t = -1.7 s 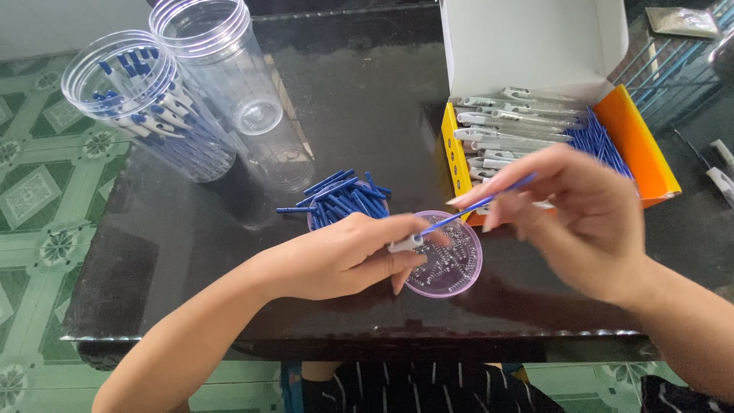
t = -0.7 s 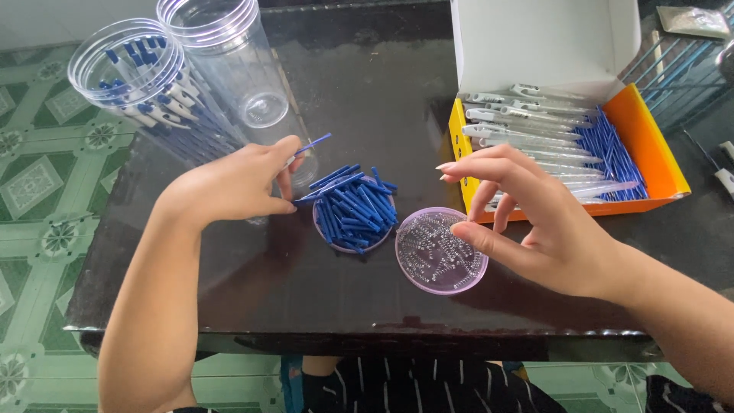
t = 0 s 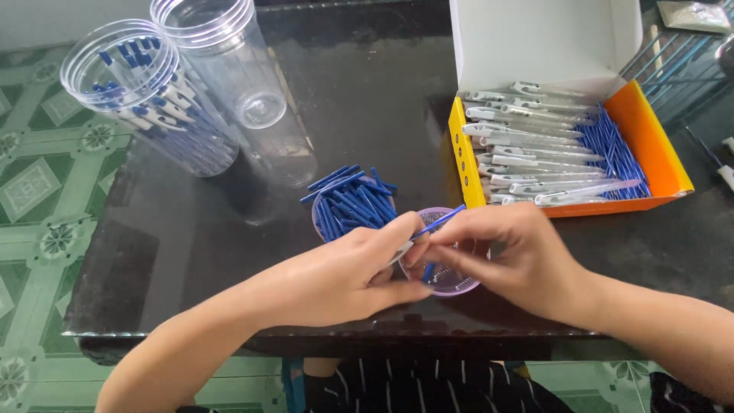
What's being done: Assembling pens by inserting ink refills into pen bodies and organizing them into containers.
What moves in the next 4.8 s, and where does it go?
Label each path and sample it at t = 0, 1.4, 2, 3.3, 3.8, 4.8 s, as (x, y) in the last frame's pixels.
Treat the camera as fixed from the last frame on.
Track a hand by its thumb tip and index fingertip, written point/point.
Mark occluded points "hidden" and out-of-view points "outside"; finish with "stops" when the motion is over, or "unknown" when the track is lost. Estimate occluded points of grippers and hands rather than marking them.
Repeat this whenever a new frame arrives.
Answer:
clear pen body with white clip: (400, 252) hidden hidden (414, 254) (408, 276) (69, 57)
short blue pen plunger: (429, 272) (466, 203) (465, 203) (435, 248) hidden hidden
left hand: (429, 290)/(403, 267) (418, 227)/(393, 247) (416, 226)/(390, 247) (432, 287)/(452, 189) (408, 310)/(459, 227) outside
right hand: (427, 256)/(415, 254) (483, 207)/(461, 203) (485, 206)/(461, 203) (444, 256)/(444, 240) (462, 281)/(441, 267) (478, 211)/(479, 171)

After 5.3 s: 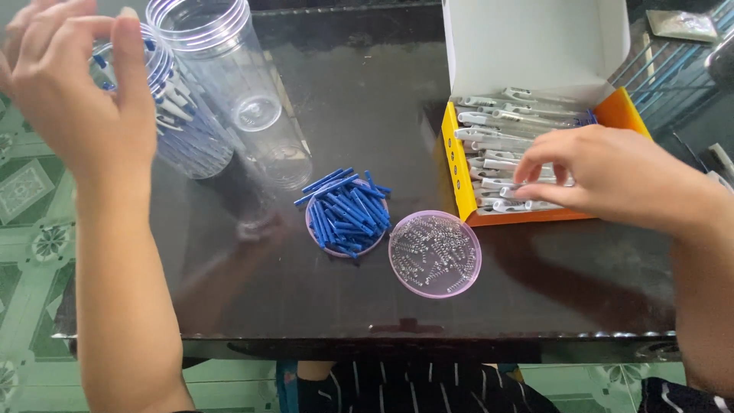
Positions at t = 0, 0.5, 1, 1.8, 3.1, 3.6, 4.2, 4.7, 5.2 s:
clear pen body with white clip: (522, 192) (505, 144) (425, 218) (401, 212) (408, 228) (407, 224) (406, 231) (400, 231) (346, 188)
thin blue ink refill: hidden hidden hidden hidden hidden hidden (545, 141) (466, 212) (357, 134)
left hand: (125, 13)/(122, 38) (361, 163)/(348, 158) (417, 240)/(427, 238) (405, 231)/(406, 224) (412, 246)/(414, 234) (410, 245)/(411, 236) (412, 251)/(424, 231) (404, 249)/(443, 211) (349, 165)/(333, 174)
right hand: (514, 199)/(528, 197) (520, 158)/(517, 147) (441, 246)/(441, 202) (436, 265)/(443, 265) (444, 265)/(432, 201) (621, 136)/(610, 146) (584, 112)/(589, 104) (470, 219)/(466, 208) (465, 202)/(454, 165)

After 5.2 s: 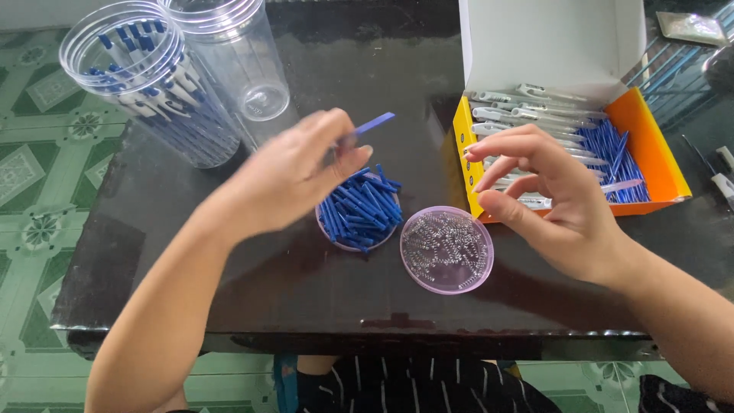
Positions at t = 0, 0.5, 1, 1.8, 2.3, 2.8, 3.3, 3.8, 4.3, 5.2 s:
clear pen body with white clip: (360, 179) (320, 148) (410, 232) (274, 221) (291, 229) (292, 228) (296, 232) (257, 206) (251, 206) (283, 220)
thin blue ink refill: (373, 124) (352, 135) (451, 221) hidden hidden hidden hidden (442, 208) (431, 193) hidden
short blue pen plunger: hidden (346, 165) (440, 236) hidden hidden hidden hidden (472, 193) (491, 191) (459, 224)
left hand: (364, 155)/(347, 165) (332, 179)/(330, 161) (431, 254)/(409, 258) (399, 230)/(414, 207) (405, 247)/(412, 237) (401, 243)/(421, 235) (401, 244)/(414, 250) (409, 206)/(384, 217) (399, 199)/(373, 209) (421, 235)/(411, 226)
right hand: (484, 196)/(474, 157) (471, 209)/(459, 165) (440, 251)/(430, 235) (448, 232)/(432, 236) (420, 262)/(422, 272) (424, 261)/(435, 273) (425, 265)/(419, 270) (480, 211)/(440, 179) (484, 203)/(452, 188) (442, 261)/(438, 196)

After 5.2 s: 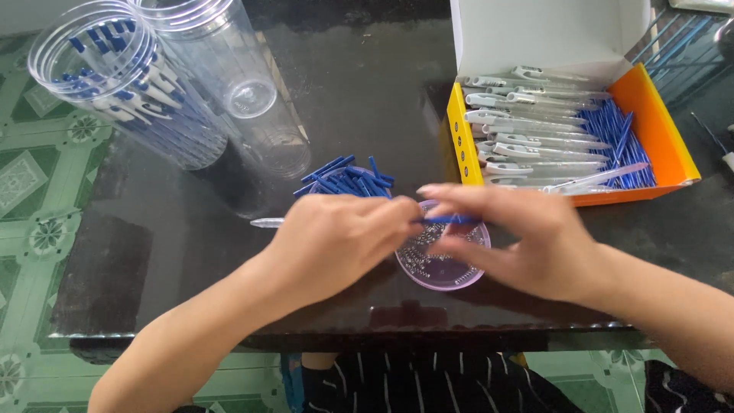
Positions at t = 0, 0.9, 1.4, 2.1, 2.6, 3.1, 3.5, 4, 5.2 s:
clear pen body with white clip: (271, 223) (395, 243) (408, 248) (37, 6) hidden hidden hidden hidden hidden
short blue pen plunger: (452, 219) (428, 242) (432, 244) hidden hidden hidden hidden hidden hidden
clear pen body with white clip: hidden hidden hidden hidden hidden (506, 149) (418, 215) (415, 219) (412, 227)
left hand: (414, 231)/(404, 223) (428, 265)/(438, 206) (438, 285)/(450, 192) outside (100, 2)/(99, 14) (375, 185)/(370, 136) (405, 242)/(402, 240) (399, 236)/(408, 232) (396, 246)/(409, 238)
right hand: (437, 258)/(429, 191) (452, 246)/(445, 234) (444, 246)/(441, 237) (533, 118)/(536, 97) (506, 134)/(506, 109) (506, 157)/(516, 147) (441, 260)/(445, 241) (438, 244)/(453, 241) (462, 231)/(463, 227)

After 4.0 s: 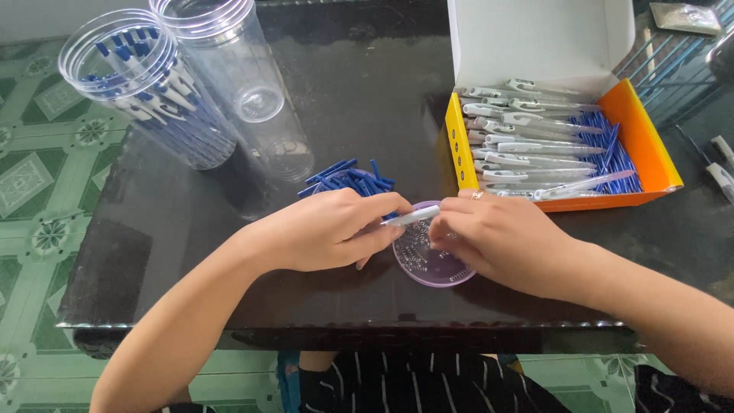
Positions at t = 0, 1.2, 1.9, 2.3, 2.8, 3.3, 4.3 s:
clear pen body with white clip: (413, 216) (411, 224) (395, 181) (406, 202) (408, 206) (417, 226) (400, 215)
thin blue ink refill: hidden hidden hidden hidden (618, 127) (546, 153) (453, 215)
left hand: (398, 231)/(407, 228) (395, 240)/(407, 235) (392, 207)/(405, 206) (399, 225)/(410, 220) (400, 229)/(411, 227) (407, 248)/(420, 243) (400, 227)/(428, 220)
right hand: (435, 243)/(449, 241) (457, 228)/(458, 224) (556, 140)/(547, 125) (610, 141)/(626, 154) (601, 102)/(636, 124) (568, 133)/(577, 139) (449, 232)/(447, 208)

